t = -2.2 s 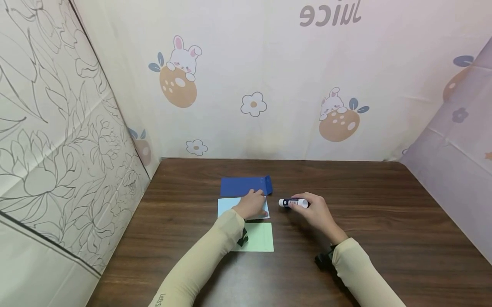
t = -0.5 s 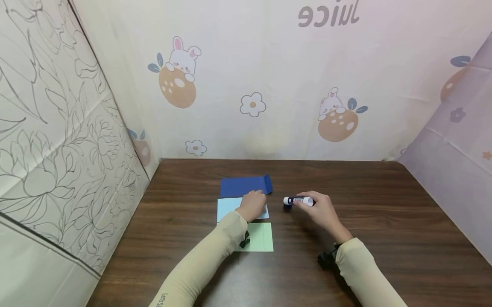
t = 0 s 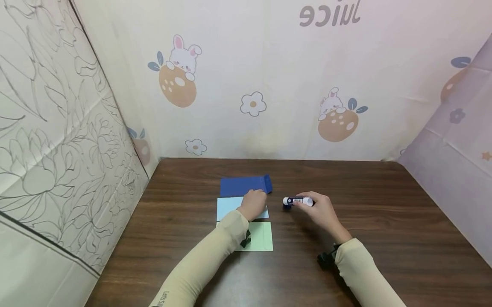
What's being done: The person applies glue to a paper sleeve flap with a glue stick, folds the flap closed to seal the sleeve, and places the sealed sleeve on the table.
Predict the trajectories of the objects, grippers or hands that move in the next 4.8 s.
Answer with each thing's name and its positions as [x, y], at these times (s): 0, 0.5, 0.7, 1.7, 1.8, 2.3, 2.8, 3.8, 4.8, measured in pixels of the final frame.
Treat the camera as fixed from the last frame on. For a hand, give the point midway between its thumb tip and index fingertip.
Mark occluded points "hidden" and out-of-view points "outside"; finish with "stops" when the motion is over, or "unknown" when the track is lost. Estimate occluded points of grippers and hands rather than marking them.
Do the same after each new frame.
white and navy glue stick: [298, 201] [298, 201] [297, 201] [293, 199] [293, 199] [289, 196] [287, 194] [275, 175] [264, 174]
left hand: [271, 207] [269, 213] [271, 215] [265, 200] [263, 198] [254, 190] [258, 191] [261, 187] [262, 187]
right hand: [303, 201] [303, 201] [302, 201] [299, 198] [298, 198] [293, 196] [291, 194] [279, 176] [269, 176]

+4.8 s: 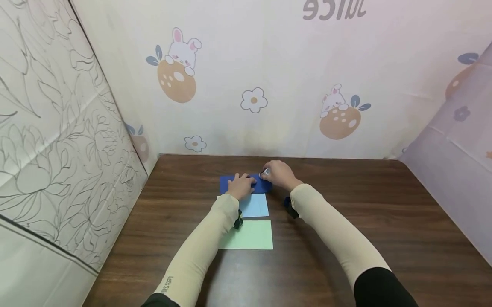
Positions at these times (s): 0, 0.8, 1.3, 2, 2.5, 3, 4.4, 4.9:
white and navy glue stick: [265, 172] [270, 183] [265, 177] [269, 184] [266, 184] [269, 184] [279, 184] [280, 182]
right hand: [269, 174] [274, 183] [269, 177] [274, 186] [272, 186] [275, 185] [284, 185] [286, 183]

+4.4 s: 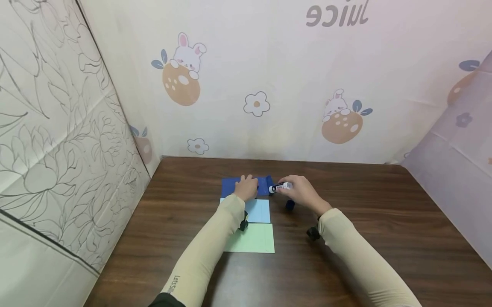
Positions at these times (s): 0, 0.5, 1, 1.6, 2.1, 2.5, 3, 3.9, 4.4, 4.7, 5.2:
white and navy glue stick: [281, 187] [282, 185] [288, 184] [290, 185] stops
left hand: [265, 189] [267, 189] [274, 186] [277, 185] [278, 184] [273, 184] [272, 187] [274, 186] [274, 188] [273, 195] [275, 190]
right hand: [286, 188] [288, 186] [294, 184] [296, 185] stops

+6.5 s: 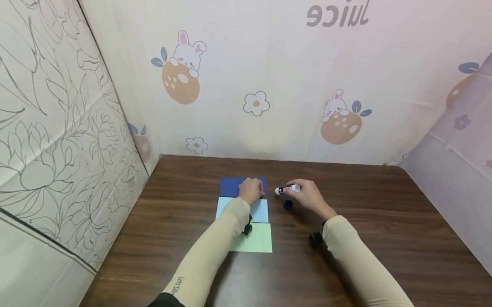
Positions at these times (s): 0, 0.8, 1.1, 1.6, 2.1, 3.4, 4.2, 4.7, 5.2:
white and navy glue stick: [288, 189] [287, 187] [287, 188] [287, 191] [285, 193] [279, 205] [277, 207] [274, 206] [272, 208]
left hand: [271, 194] [267, 191] [265, 189] [268, 189] [275, 192] [280, 208] [277, 210] [275, 206] [275, 204]
right hand: [292, 189] [293, 188] [292, 189] [293, 191] [291, 193] [287, 205] [287, 208] [292, 212] [286, 220]

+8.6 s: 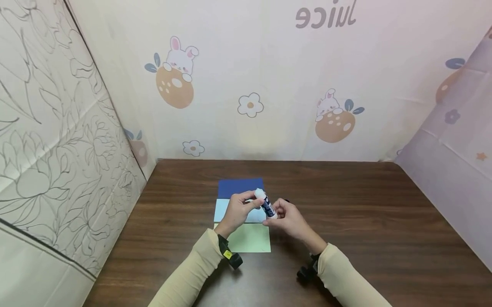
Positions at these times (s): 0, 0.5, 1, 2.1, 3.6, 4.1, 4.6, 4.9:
white and navy glue stick: [266, 205] [264, 204] [263, 202] [263, 205] [281, 198] [286, 195] stops
left hand: [271, 199] [270, 199] [268, 196] [267, 199] [275, 198] [278, 194] [289, 198] [293, 203]
right hand: [275, 219] [274, 220] [274, 219] [272, 217] [288, 204] [295, 201] stops

